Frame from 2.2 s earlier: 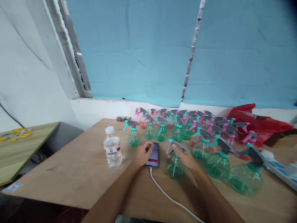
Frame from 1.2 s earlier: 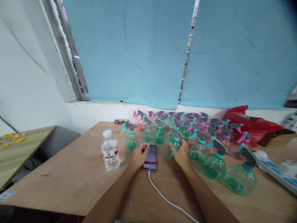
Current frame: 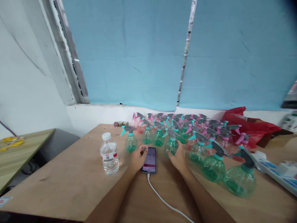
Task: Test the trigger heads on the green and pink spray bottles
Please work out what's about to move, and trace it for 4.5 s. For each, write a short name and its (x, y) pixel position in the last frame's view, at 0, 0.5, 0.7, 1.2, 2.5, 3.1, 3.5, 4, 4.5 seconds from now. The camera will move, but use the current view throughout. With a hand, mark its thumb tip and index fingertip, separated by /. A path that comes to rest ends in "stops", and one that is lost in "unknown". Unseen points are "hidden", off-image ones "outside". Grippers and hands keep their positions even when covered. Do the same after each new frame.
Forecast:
green spray bottle with teal trigger: (172, 145) (157, 149) (154, 150) (139, 141) (134, 140) stops
green spray bottle with teal trigger: (174, 130) (174, 130) (174, 130) (174, 130) (174, 130) (177, 133) (177, 137) (178, 140) (181, 147)
left hand: (147, 149)/(148, 149) (157, 159)/(154, 141) (157, 159)/(152, 141) (145, 146)/(136, 136) (138, 145)/(128, 137) (136, 146)/(129, 137) (138, 147)/(131, 141) (146, 148)/(142, 142) (146, 148)/(142, 141)
right hand: (168, 149)/(176, 140) (157, 156)/(162, 141) (157, 156)/(159, 142) (168, 148)/(166, 140) (173, 143)/(181, 137) (172, 140)/(179, 136) (171, 144)/(179, 140) (168, 145)/(173, 138) (165, 145)/(165, 138)

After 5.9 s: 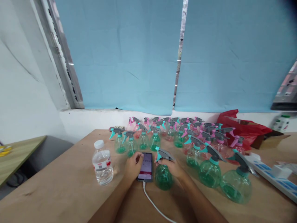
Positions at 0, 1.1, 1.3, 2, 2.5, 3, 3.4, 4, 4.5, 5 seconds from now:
green spray bottle with teal trigger: (163, 173) (163, 174) (164, 174) (164, 174) (162, 173) (163, 167) (149, 157) (128, 152) (128, 156) (128, 156)
left hand: (143, 155)/(143, 158) (144, 156)/(144, 159) (144, 156)/(145, 159) (145, 157)/(145, 160) (150, 162)/(150, 163) (170, 178)/(163, 154) (153, 161)/(147, 146) (133, 154)/(124, 146) (150, 172)/(150, 162) (152, 159)/(154, 159)
right hand: (159, 161)/(156, 159) (159, 161)/(154, 157) (160, 162)/(157, 161) (161, 160)/(157, 158) (160, 158)/(156, 155) (164, 157)/(159, 149) (166, 155)/(163, 144) (174, 147)/(173, 143) (172, 147)/(172, 142) (168, 133)/(169, 127)

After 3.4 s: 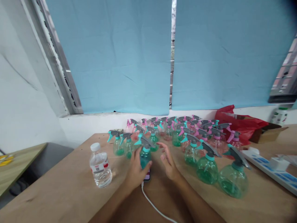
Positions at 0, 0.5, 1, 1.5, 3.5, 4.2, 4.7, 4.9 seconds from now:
green spray bottle with teal trigger: (145, 157) (125, 155) (126, 158) stops
pink spray bottle with pink trigger: (168, 132) (168, 132) (168, 132) (168, 132) (166, 133) (164, 139) (150, 160) (150, 165)
left hand: (149, 161)/(143, 147) (130, 156)/(121, 148) (146, 172)/(146, 163) (148, 159)/(151, 159) (151, 163)/(154, 164) (150, 163)/(153, 162) (157, 169)/(146, 146) (155, 171)/(150, 148)
right hand: (161, 155)/(159, 144) (171, 146)/(169, 143) (168, 147)/(168, 142) (165, 133)/(166, 127) (165, 123)/(167, 124) (164, 123)/(167, 124) (146, 139)/(153, 144) (151, 142)/(152, 136)

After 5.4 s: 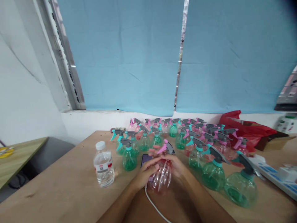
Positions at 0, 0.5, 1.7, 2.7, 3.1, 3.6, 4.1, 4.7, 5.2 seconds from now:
pink spray bottle with pink trigger: (161, 173) (169, 169) (168, 175) (169, 176) (167, 176) (168, 176) (168, 176) (169, 175) (168, 170)
left hand: (160, 166)/(163, 158) (150, 155)/(150, 151) (152, 160)/(154, 159) (153, 161)/(155, 161) (153, 161)/(155, 162) (153, 162)/(155, 161) (153, 162)/(155, 162) (157, 167)/(157, 164) (174, 186)/(169, 160)
right hand: (160, 157)/(154, 148) (161, 154)/(159, 154) (163, 161)/(161, 159) (164, 161)/(164, 160) (163, 161)/(159, 158) (163, 159)/(161, 159) (162, 159)/(160, 159) (163, 157)/(160, 155) (164, 153)/(163, 146)

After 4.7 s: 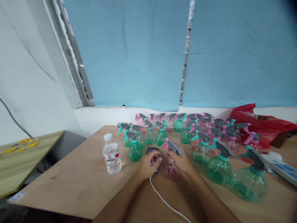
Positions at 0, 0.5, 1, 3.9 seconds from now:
pink spray bottle with pink trigger: (172, 165) (170, 161) (141, 123) (120, 147)
left hand: (160, 159)/(161, 155) (177, 176)/(172, 152) (146, 120)/(144, 116) (153, 145)/(154, 150)
right hand: (167, 149)/(163, 148) (167, 145)/(166, 139) (179, 145)/(178, 134) (191, 126)/(190, 123)

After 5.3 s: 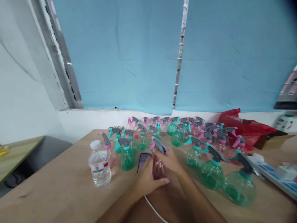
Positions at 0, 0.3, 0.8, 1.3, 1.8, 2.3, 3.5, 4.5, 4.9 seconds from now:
pink spray bottle with pink trigger: (160, 166) (167, 172) (164, 174) (163, 175) (162, 177) hidden (160, 176) (160, 165) (161, 162)
left hand: (167, 180)/(159, 155) (153, 162)/(157, 161) (146, 153)/(148, 156) (143, 157)/(143, 158) (142, 155)/(143, 156) (142, 155)/(144, 156) (145, 157)/(144, 158) (152, 163)/(153, 162) (153, 165)/(154, 163)
right hand: (154, 151)/(152, 148) (162, 155)/(159, 153) (158, 160)/(155, 157) unknown

